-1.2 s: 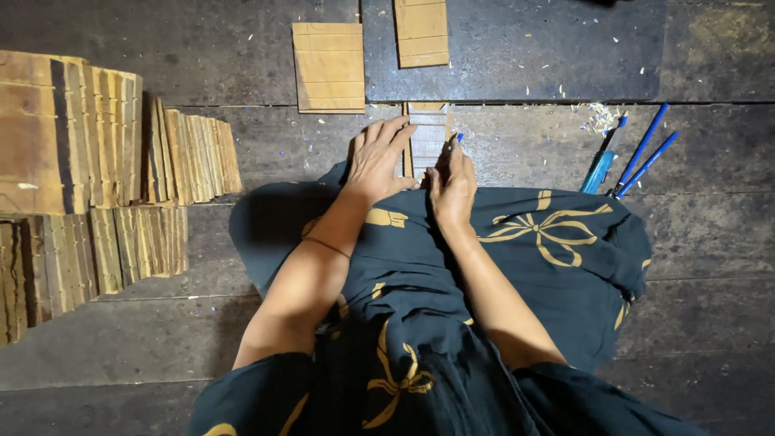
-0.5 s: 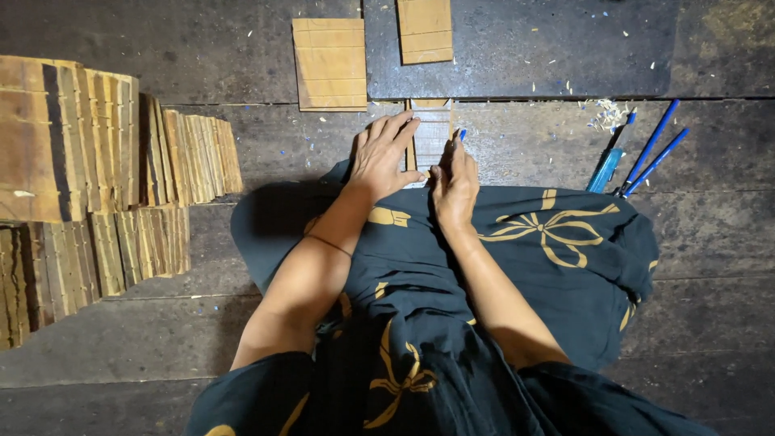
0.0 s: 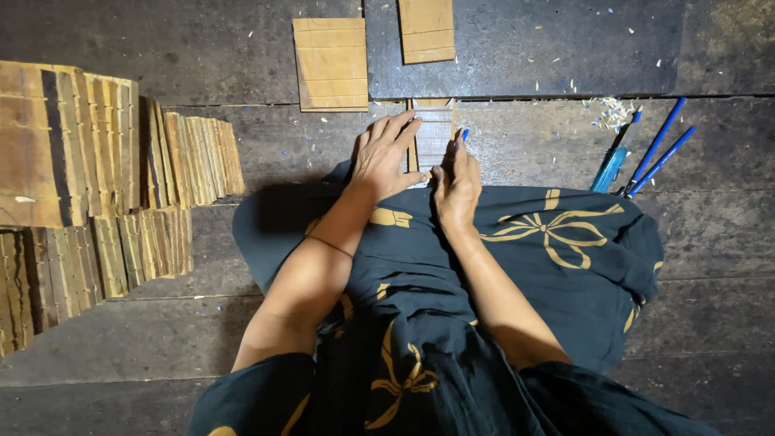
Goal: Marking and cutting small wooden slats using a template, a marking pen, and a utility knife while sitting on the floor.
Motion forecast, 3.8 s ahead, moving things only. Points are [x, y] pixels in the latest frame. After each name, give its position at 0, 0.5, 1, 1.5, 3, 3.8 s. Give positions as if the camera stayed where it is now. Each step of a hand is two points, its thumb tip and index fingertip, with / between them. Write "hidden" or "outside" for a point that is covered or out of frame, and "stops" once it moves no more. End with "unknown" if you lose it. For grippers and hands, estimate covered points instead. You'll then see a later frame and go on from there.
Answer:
blue marking pen: [463, 138] [463, 139] [464, 139] [490, 134] [459, 106] [461, 106]
right hand: [436, 165]/[460, 138] [435, 166]/[461, 138] [437, 168]/[461, 139] [485, 148]/[491, 132] [463, 115]/[459, 110] [466, 112]/[461, 103]

